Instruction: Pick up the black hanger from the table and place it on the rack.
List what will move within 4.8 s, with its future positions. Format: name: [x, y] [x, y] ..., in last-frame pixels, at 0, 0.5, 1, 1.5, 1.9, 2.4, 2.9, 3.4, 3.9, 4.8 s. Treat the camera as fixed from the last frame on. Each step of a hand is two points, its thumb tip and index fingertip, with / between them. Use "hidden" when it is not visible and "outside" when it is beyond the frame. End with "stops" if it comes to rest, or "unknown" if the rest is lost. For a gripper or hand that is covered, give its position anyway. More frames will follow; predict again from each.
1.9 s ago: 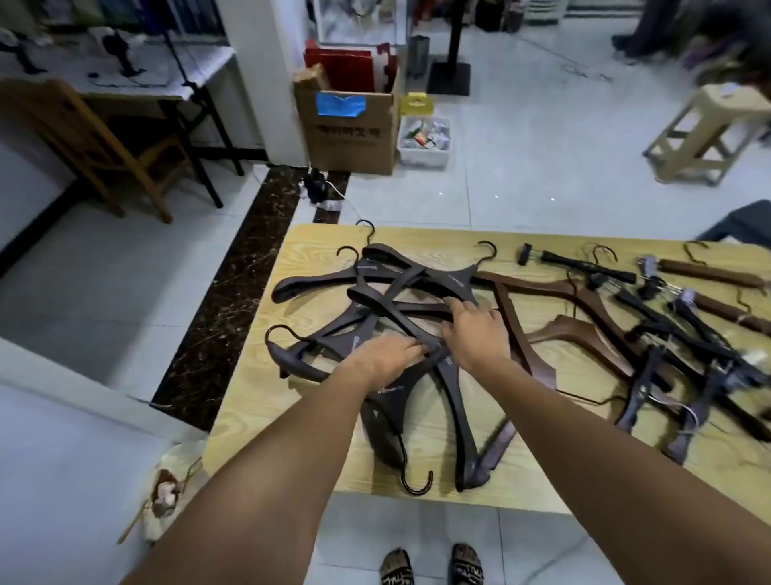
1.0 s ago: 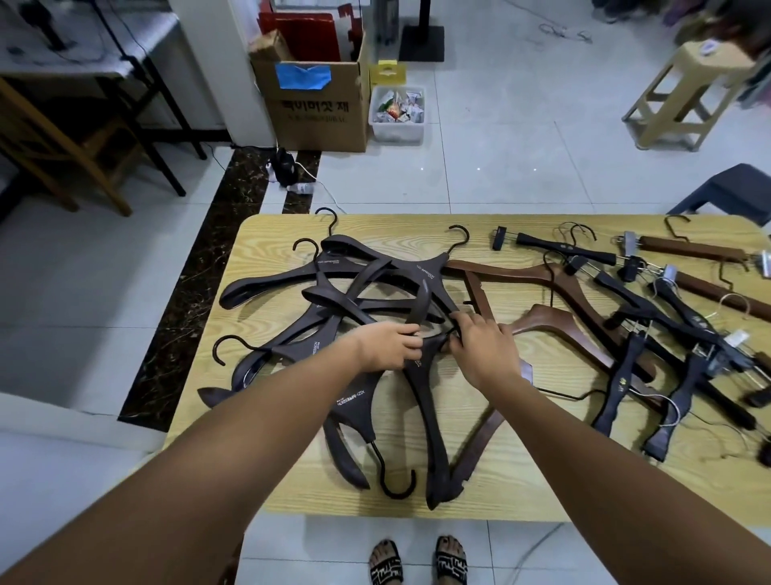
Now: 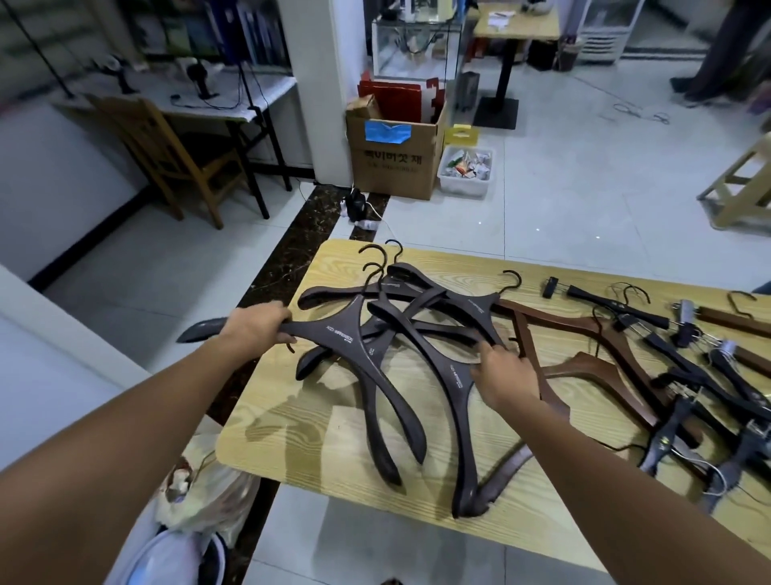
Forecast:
black wide-shoulder hanger: [342, 332] [351, 359] [356, 350] [358, 315] [346, 291] [321, 274] [325, 270] [336, 264] [304, 258] [271, 246]
black wide-shoulder hanger: [458, 376] [459, 375] [463, 372] [462, 337] [468, 273] [463, 270] [472, 272] [475, 255] [443, 237] [418, 192]
black wide-shoulder hanger: [477, 308] [477, 308] [477, 308] [477, 308] [481, 299] [487, 287] [509, 274] [514, 265] [540, 301] [614, 290]
left hand: [298, 339]/[288, 326] [308, 369]/[301, 363] [312, 357]/[305, 352] [309, 322]/[300, 314] [292, 297]/[285, 289] [263, 280]/[255, 273] [268, 273]/[261, 266] [281, 267]/[274, 258] [246, 265]/[235, 256] [195, 279]/[175, 279]
right hand: [474, 360]/[479, 348] [460, 432]/[470, 419] [466, 432]/[477, 418] [459, 398]/[465, 393] [436, 322]/[446, 329] [441, 321]/[448, 322] [470, 345]/[482, 329] [484, 336]/[495, 312] [485, 315]/[485, 285] [478, 244]/[474, 242]

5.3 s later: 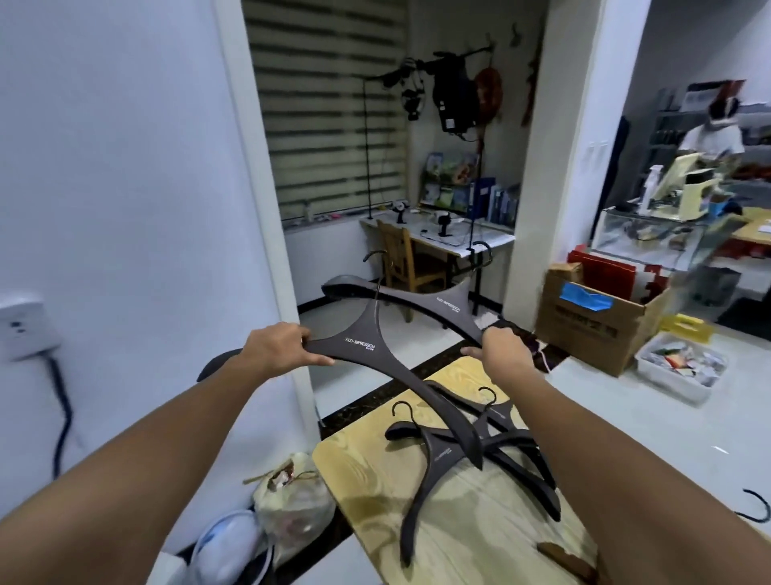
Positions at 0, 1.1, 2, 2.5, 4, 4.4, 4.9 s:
black wide-shoulder hanger: [363, 341] outside hidden hidden hidden hidden hidden
black wide-shoulder hanger: [451, 304] outside hidden hidden hidden hidden hidden
left hand: [338, 357]/[303, 355] outside unknown
right hand: [463, 348]/[487, 355] [150, 514]/[148, 484] unknown

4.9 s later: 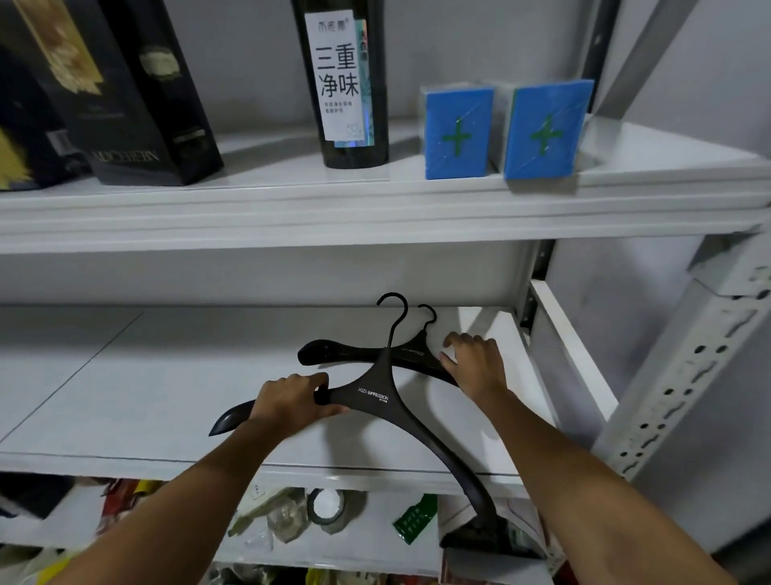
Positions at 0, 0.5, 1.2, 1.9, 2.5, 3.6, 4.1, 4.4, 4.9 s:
black wide-shoulder hanger: [376, 390] [409, 365] [402, 375] [406, 368] [392, 395] [392, 395] hidden hidden hidden
left hand: [347, 404]/[319, 393] [389, 377]/[369, 364] [376, 384]/[363, 342] [383, 383]/[366, 347] [436, 349]/[436, 317] unknown
right hand: [441, 347]/[448, 341] [476, 356]/[480, 352] [454, 407]/[470, 371] [457, 390]/[470, 353] [477, 356]/[492, 323] unknown

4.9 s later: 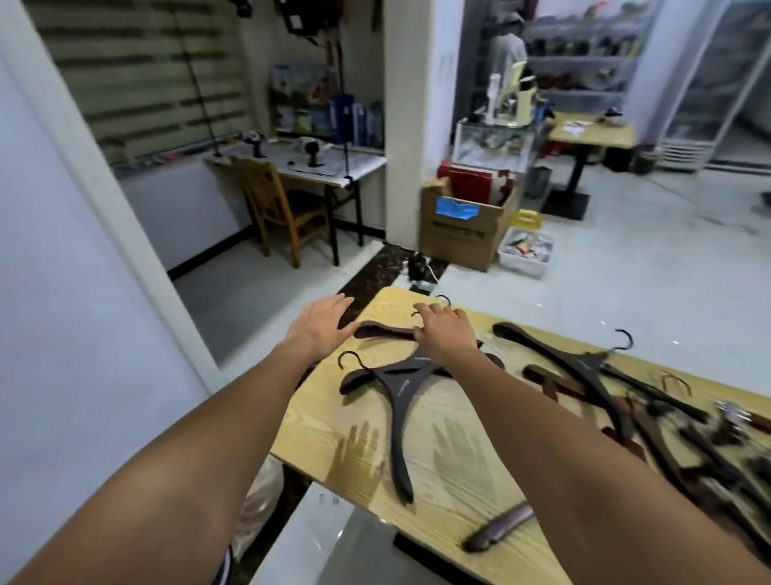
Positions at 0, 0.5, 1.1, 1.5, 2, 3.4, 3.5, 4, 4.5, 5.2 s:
black wide-shoulder hanger: [399, 384] [399, 384] [399, 384] [399, 384] [407, 383] [486, 298] [473, 300] [451, 309] [452, 290] [386, 226]
black wide-shoulder hanger: [418, 361] [418, 361] [418, 361] [418, 361] [418, 361] [418, 361] [418, 361] [422, 363] [425, 358] [358, 304]
left hand: [358, 319]/[349, 293] [397, 334]/[390, 313] [408, 331]/[401, 316] [402, 325]/[394, 311] [394, 304]/[387, 290] [408, 358]/[400, 344] [409, 361]/[401, 346] [409, 374]/[399, 358] [410, 368]/[399, 362] [346, 325]/[332, 308]
right hand: [417, 325]/[417, 305] [452, 347]/[448, 325] [449, 359]/[438, 345] [449, 361]/[438, 355] [455, 364]/[461, 358] [528, 336]/[531, 337] [518, 334]/[519, 336] [492, 336]/[498, 338] [489, 318]/[497, 321] [433, 260]/[448, 258]

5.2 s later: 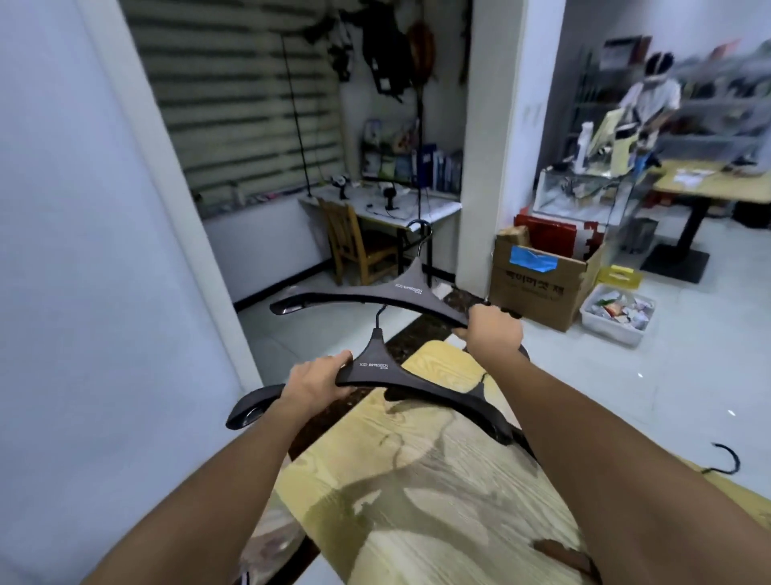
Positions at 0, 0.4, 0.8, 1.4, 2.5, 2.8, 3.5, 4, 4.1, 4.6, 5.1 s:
black wide-shoulder hanger: [410, 287] [286, 274] [94, 339] outside hidden hidden hidden hidden hidden hidden hidden
black wide-shoulder hanger: [375, 363] [249, 368] outside outside hidden hidden hidden hidden hidden hidden hidden
left hand: [356, 384]/[346, 364] [221, 399]/[215, 376] outside outside unknown
right hand: [458, 327]/[476, 327] [330, 330]/[367, 322] [179, 378]/[204, 380] outside unknown

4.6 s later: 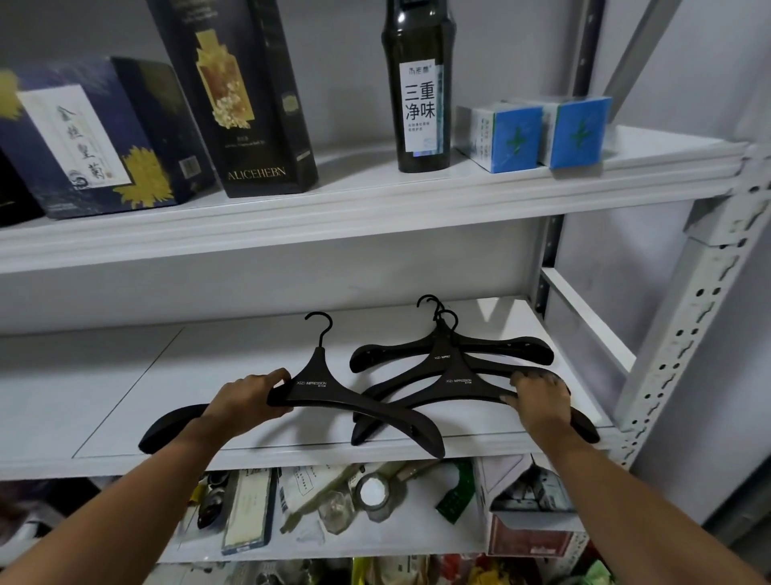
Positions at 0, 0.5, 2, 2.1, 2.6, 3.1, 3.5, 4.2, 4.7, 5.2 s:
black wide-shoulder hanger: [316, 384] [275, 370] [273, 352] [273, 351] [283, 358] [283, 358] [283, 358] hidden hidden hidden
left hand: [292, 401]/[287, 380] [256, 388]/[251, 369] [259, 360]/[255, 349] [259, 361]/[255, 349] [305, 315]/[309, 288] [483, 344]/[486, 291] outside unknown
right hand: [503, 390]/[516, 380] [442, 339]/[449, 328] [395, 341]/[407, 325] [394, 341]/[407, 325] [396, 326]/[408, 300] [569, 366]/[591, 322] outside unknown

